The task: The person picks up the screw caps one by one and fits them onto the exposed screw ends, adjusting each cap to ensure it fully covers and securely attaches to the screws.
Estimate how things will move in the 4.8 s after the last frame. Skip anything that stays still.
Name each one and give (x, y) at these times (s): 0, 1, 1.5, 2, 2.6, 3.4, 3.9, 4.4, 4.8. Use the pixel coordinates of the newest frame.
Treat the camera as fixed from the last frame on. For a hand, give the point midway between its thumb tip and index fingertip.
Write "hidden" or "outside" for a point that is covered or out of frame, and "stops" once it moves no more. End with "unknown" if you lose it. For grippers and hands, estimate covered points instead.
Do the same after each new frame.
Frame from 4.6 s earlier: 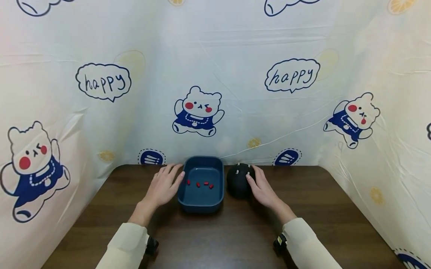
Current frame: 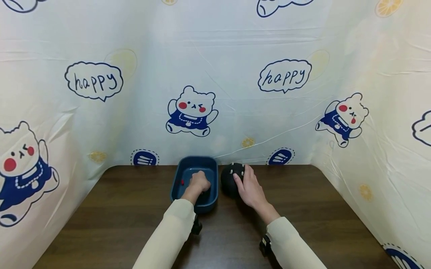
small red screw cap: hidden (210, 188) (211, 185) (211, 180) (217, 174) (223, 168) (227, 166) (230, 163) (233, 162)
left hand: (200, 182) (205, 184) (205, 183) (206, 178) (211, 172) (218, 166) (221, 164) (226, 161) (230, 161)

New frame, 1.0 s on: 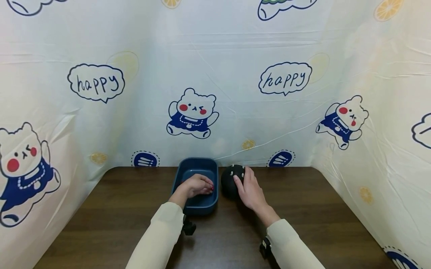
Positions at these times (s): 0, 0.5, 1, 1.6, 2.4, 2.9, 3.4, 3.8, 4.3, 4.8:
small red screw cap: (211, 190) (212, 186) (212, 181) (217, 176) (224, 170) (227, 167) (231, 165) (233, 163) hidden hidden
left hand: (206, 186) (206, 185) (206, 180) (211, 173) (218, 167) (222, 166) (227, 163) (230, 162) (234, 162) (237, 162)

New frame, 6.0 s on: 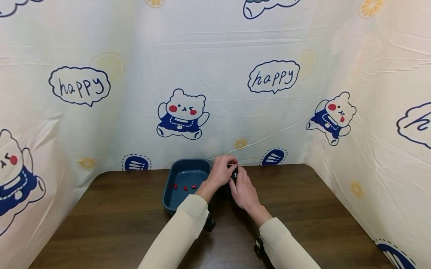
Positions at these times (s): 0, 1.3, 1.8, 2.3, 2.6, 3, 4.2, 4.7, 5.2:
left hand: (232, 164) (231, 166) (230, 166) (225, 166) (221, 166) (211, 167) (194, 173) (192, 177) (192, 181)

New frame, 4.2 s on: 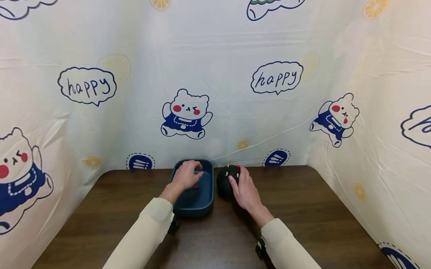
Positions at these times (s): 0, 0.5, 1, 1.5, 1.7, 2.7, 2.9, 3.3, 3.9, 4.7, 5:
small red screw cap: (196, 187) (196, 187) hidden hidden hidden hidden hidden hidden hidden (204, 182) (206, 179)
left hand: (197, 171) (195, 175) (195, 179) (193, 184) (193, 185) (194, 186) (195, 185) (195, 185) (196, 182) (199, 179) (201, 177)

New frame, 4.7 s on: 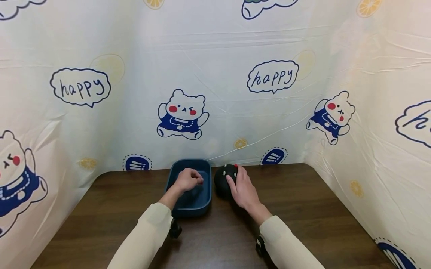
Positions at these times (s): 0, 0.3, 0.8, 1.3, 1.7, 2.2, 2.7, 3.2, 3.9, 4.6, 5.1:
small red screw cap: (201, 182) (203, 178) (208, 175) (211, 174) (213, 170) (216, 168) (219, 165) (223, 164) (226, 164) hidden hidden
left hand: (196, 179) (198, 177) (203, 173) (205, 172) (208, 168) (211, 166) (214, 163) (217, 163) (222, 163) (226, 165) (228, 166)

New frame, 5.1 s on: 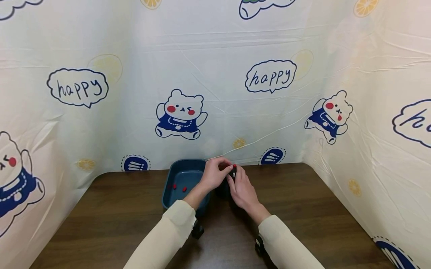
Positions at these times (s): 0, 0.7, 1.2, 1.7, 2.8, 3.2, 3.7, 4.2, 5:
left hand: (226, 166) (228, 168) (228, 170) (229, 171) (230, 172) (227, 171) (220, 170) (213, 172) (198, 172)

